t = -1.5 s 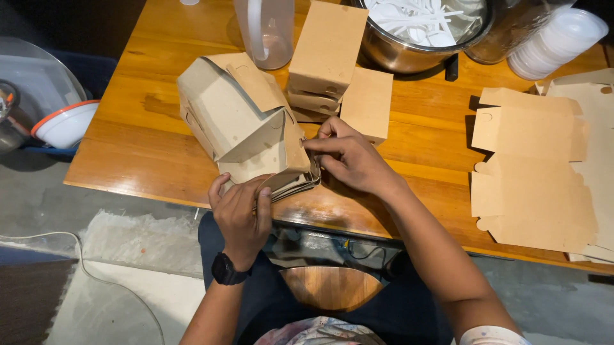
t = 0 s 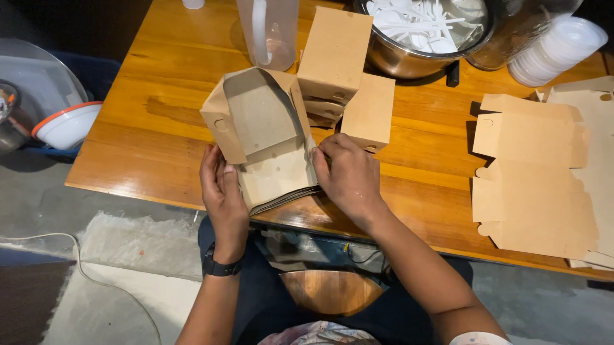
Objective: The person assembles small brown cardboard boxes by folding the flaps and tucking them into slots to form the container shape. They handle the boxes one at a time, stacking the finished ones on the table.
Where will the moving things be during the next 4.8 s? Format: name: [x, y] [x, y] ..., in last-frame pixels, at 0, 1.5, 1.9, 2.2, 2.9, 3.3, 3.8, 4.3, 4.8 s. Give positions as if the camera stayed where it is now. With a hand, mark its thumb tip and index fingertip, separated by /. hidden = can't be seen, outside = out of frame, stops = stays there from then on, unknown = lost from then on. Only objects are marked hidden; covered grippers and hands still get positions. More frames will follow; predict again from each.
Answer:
stack of nested open cardboard boxes: [267, 149] [296, 196] [304, 206] [305, 206] [249, 162] [222, 117] [220, 111] stops
brown cardboard box: [334, 55] [334, 55] [334, 55] [334, 55] [334, 55] [334, 55] [334, 55] [396, 0] [502, 32]
left hand: [228, 167]/[216, 144] [268, 175]/[253, 167] [280, 183]/[272, 147] [257, 167]/[268, 155] [181, 134]/[190, 138] [168, 96]/[154, 96] [316, 85]/[287, 51] [462, 69]/outside [557, 12]/outside
right hand: [316, 153]/[318, 156] [328, 151]/[316, 134] [310, 144]/[320, 154] [304, 159]/[302, 141] [342, 141]/[334, 104] [385, 111]/[378, 97] [371, 51]/[379, 40] [502, 28]/outside [521, 44]/outside

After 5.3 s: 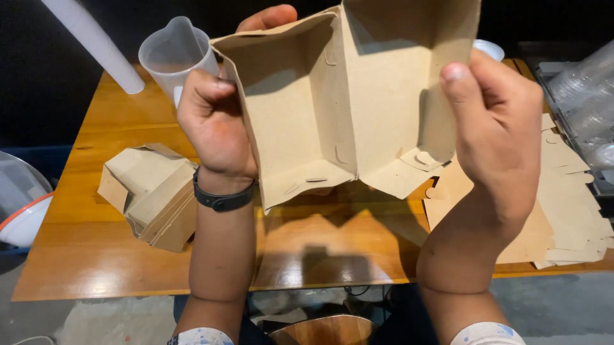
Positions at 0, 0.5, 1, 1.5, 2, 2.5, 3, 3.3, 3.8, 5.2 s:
stack of nested open cardboard boxes: [153, 195] [153, 195] [153, 195] [153, 195] [153, 195] [153, 195] [153, 195] [153, 195] [155, 197] [165, 206]
brown cardboard box: [347, 101] [350, 166] [342, 132] [337, 136] [355, 159] [356, 160] [370, 172] [374, 166] [355, 171] [231, 231]
left hand: [226, 85]/[280, 20] [304, 93]/[334, 58] [302, 68]/[304, 47] [297, 64]/[301, 54] [307, 87]/[332, 76] [307, 86]/[331, 86] [329, 89]/[334, 65] [339, 121]/[345, 87] [181, 245]/[157, 211] [219, 300]/[174, 300]
right hand: [455, 64]/[466, 105] [402, 80]/[397, 82] [459, 78]/[411, 52] [422, 96]/[417, 59] [428, 88]/[420, 66] [427, 90]/[419, 76] [445, 76]/[435, 48] [441, 104]/[446, 79] [406, 115]/[406, 90] [252, 164]/[246, 156]

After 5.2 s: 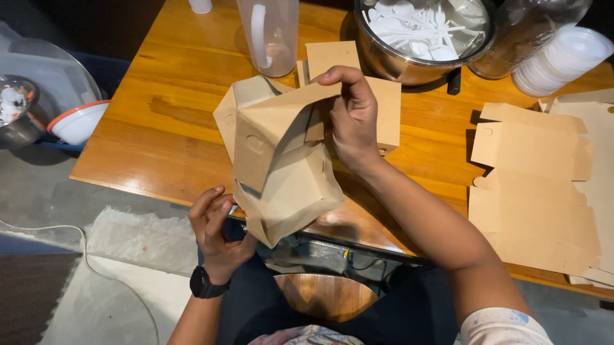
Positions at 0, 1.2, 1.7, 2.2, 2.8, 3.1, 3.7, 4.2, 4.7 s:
stack of nested open cardboard boxes: [240, 110] [274, 163] [278, 162] [277, 164] [275, 159] [274, 151] [257, 152] [263, 171] [267, 179]
brown cardboard box: [286, 158] [279, 142] [282, 141] [273, 152] [273, 148] [273, 139] [253, 146] [259, 173] [261, 182]
left hand: [259, 220]/[225, 205] [260, 218]/[254, 205] [260, 216]/[265, 204] [264, 215]/[262, 200] [221, 141]/[228, 137] [235, 129]/[235, 135] [204, 146]/[190, 138] [200, 155]/[183, 121] [189, 153]/[182, 134]
right hand: [333, 89]/[328, 81] [312, 85]/[314, 64] [320, 85]/[318, 68] [301, 102]/[292, 86] [297, 108]/[305, 78] [295, 119]/[308, 101] [282, 134]/[302, 92] [274, 163]/[275, 114] [284, 134]/[269, 116]

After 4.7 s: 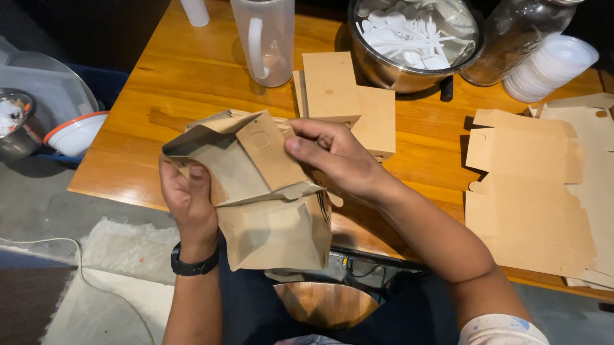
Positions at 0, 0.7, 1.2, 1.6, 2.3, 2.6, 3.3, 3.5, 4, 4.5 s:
stack of nested open cardboard boxes: [267, 187] [289, 202] [282, 209] [218, 152] [219, 127] [218, 126] [214, 123] stops
brown cardboard box: [261, 190] [289, 205] [282, 209] [210, 127] [213, 112] [215, 107] [212, 111] stops
left hand: [190, 162]/[183, 144] [247, 187]/[220, 171] [222, 181]/[196, 159] [155, 118]/[140, 114] [241, 167]/[247, 132] [206, 165]/[222, 144] [216, 174]/[228, 165] [226, 177]/[237, 167] [235, 176]/[244, 172] [268, 188]/[239, 155]
right hand: [283, 143]/[268, 125] [308, 133]/[289, 125] [294, 122]/[284, 118] [368, 117]/[359, 91] [348, 127]/[336, 91] [346, 126]/[336, 97] [310, 149]/[294, 130] [283, 144]/[271, 118] [258, 135]/[254, 132] [269, 136]/[265, 121]

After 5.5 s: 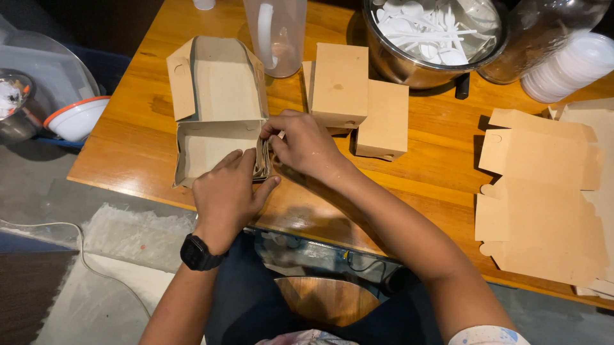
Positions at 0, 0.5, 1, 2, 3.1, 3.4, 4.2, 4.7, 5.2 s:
brown cardboard box with a small stain: [340, 83] [340, 83] [340, 83] [339, 80] [522, 13] [495, 41] [577, 64] [522, 116] [533, 86]
left hand: [275, 181]/[253, 157] [257, 186]/[249, 174] [179, 142]/[166, 127] [179, 140]/[180, 135] [521, 0]/outside [472, 54]/[476, 13] outside [603, 1]/outside [606, 6]/outside
right hand: [274, 137]/[265, 137] [262, 179]/[255, 162] [267, 172]/[259, 171] [309, 82]/[350, 75] [604, 27]/outside outside outside outside outside

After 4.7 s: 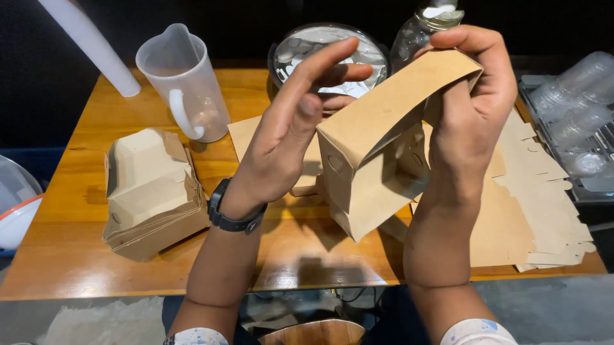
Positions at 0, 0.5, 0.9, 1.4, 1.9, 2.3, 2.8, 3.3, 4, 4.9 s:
brown cardboard box with a small stain: [389, 144] [374, 126] [327, 134] [331, 156] [360, 187] [371, 181] [369, 185] [357, 189] stops
left hand: [310, 102]/[348, 46] [320, 101]/[331, 34] [275, 75]/[287, 58] [303, 106]/[315, 87] [320, 104]/[332, 93] [337, 113]/[355, 98] [338, 118]/[359, 113] [332, 122]/[347, 100] stops
right hand: [441, 57]/[442, 40] [454, 85]/[432, 30] [434, 110]/[384, 72] [399, 111]/[399, 63] [413, 110]/[397, 97] [431, 110]/[412, 103] [436, 105]/[416, 107] [421, 123]/[401, 96] stops

